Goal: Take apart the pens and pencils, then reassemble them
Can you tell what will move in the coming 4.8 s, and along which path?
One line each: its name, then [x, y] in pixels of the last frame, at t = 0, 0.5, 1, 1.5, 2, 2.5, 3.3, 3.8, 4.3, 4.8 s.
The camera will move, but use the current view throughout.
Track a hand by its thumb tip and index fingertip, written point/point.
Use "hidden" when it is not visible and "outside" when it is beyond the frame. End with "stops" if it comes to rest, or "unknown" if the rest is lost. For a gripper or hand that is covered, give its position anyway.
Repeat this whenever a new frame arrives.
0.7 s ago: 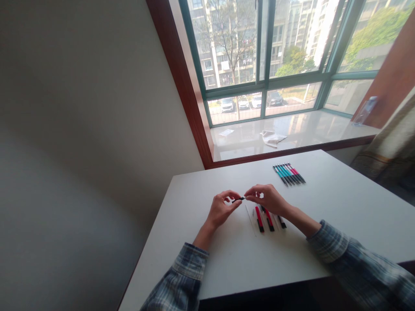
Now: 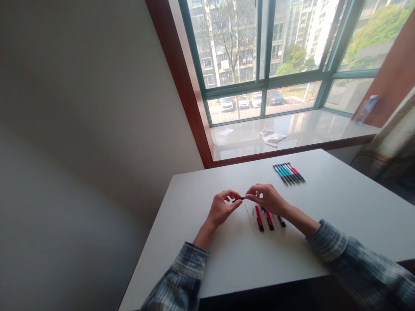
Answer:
black pen grip section: [238, 199] [238, 198] [237, 199] [238, 195] [238, 193] [232, 191] [229, 189] [232, 187] [232, 190] [228, 187]
red pen barrel: [259, 219] [259, 219] [259, 219] [259, 219] [259, 219] [260, 220] [244, 207] [238, 206] [239, 208] [235, 200]
silver pen tip cone: [245, 197] [245, 196] [245, 198] [243, 201] [240, 200] [235, 198] hidden hidden hidden hidden
left hand: [243, 200]/[243, 200] [243, 199]/[242, 199] [243, 200]/[243, 199] [243, 198]/[241, 192] [242, 197]/[241, 194] [236, 195]/[235, 193] [236, 195]/[234, 191] [237, 196]/[239, 194] [237, 198]/[239, 197] [234, 194]/[235, 191]
right hand: [245, 196]/[247, 200] [245, 199]/[245, 196] [246, 200]/[247, 200] [245, 204]/[246, 206] [246, 204]/[244, 201] [263, 232]/[249, 201] [249, 219]/[235, 193] [242, 216]/[229, 194] [242, 217]/[228, 197] [255, 229]/[253, 223]

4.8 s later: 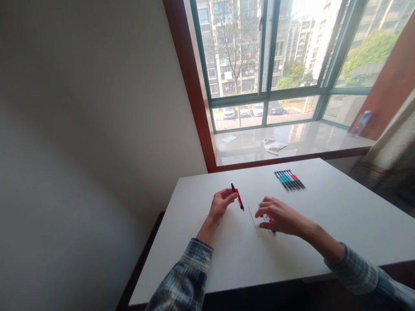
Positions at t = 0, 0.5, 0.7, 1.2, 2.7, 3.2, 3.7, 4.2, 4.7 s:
black pen grip section: [233, 187] [231, 188] [232, 188] [234, 189] [235, 188] [224, 185] [223, 185] [225, 185] [230, 188]
red pen barrel: [240, 200] [237, 197] [236, 197] [238, 197] [238, 197] [229, 194] [229, 195] [230, 195] [234, 197]
thin pen refill: [254, 222] [254, 222] [254, 222] [254, 222] [254, 222] [254, 222] [251, 222] [250, 216] [243, 171]
small pen clicker insert: [258, 222] [247, 189] [247, 186] [244, 188] [245, 188] hidden hidden hidden hidden
left hand: [239, 194]/[239, 192] [237, 193]/[236, 191] [237, 193]/[237, 191] [239, 193]/[239, 191] [240, 193]/[239, 192] [229, 189]/[229, 188] [228, 190]/[228, 187] [230, 190]/[229, 188] [236, 192]/[235, 191]
right hand: [258, 227]/[255, 222] [250, 189]/[249, 190] [248, 186]/[247, 185] [248, 190]/[244, 190] [246, 190]/[245, 191] [251, 202]/[253, 205] [256, 224]/[256, 229] [256, 216]/[252, 217] [241, 177]/[242, 175]

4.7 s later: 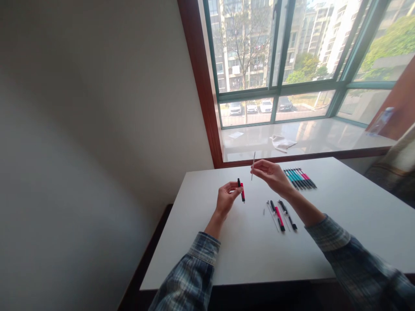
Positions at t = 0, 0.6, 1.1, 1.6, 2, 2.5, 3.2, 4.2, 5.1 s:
black pen grip section: [239, 183] [241, 184] [240, 183] [247, 188] [255, 194] [255, 193] [256, 193] [265, 177] [260, 184]
red pen barrel: [243, 192] [244, 193] [243, 192] [250, 201] [253, 207] [253, 207] [253, 207] [237, 190] [239, 192]
thin pen refill: [253, 166] [242, 181] [241, 180] [250, 186] [258, 192] [258, 191] [259, 191] [246, 187] [248, 190]
small metal pen spring: [264, 212] [264, 212] [263, 211] [263, 179] [266, 176] [261, 181] hidden hidden hidden
left hand: [244, 187]/[243, 186] [246, 188]/[245, 186] [245, 188]/[244, 186] [253, 194]/[252, 192] [258, 201]/[258, 201] [259, 200]/[260, 201] [260, 199]/[260, 200] [242, 191]/[243, 189] [244, 193]/[247, 192]
right hand: [252, 172]/[252, 170] [248, 182]/[245, 178] [262, 213]/[262, 213] [264, 181]/[262, 179] [269, 175]/[268, 172] [263, 182]/[261, 178] [258, 197]/[255, 194] [266, 179]/[262, 176] [263, 186]/[261, 184]

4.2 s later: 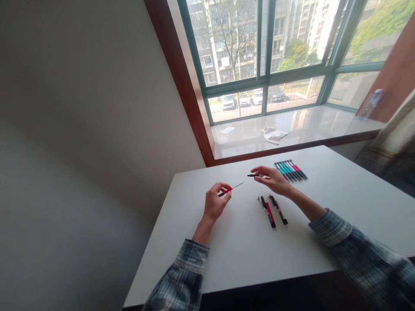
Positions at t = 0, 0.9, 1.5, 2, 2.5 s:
black pen grip section: [254, 175] [249, 183] [245, 188] stops
red pen barrel: [226, 192] [228, 194] [232, 196] stops
left hand: [231, 192]/[232, 190] [233, 194]/[236, 193] [237, 196]/[240, 194] stops
right hand: [254, 177]/[251, 173] [251, 185]/[250, 183] [248, 189]/[246, 187] [246, 189]/[250, 194] [250, 189]/[249, 188]

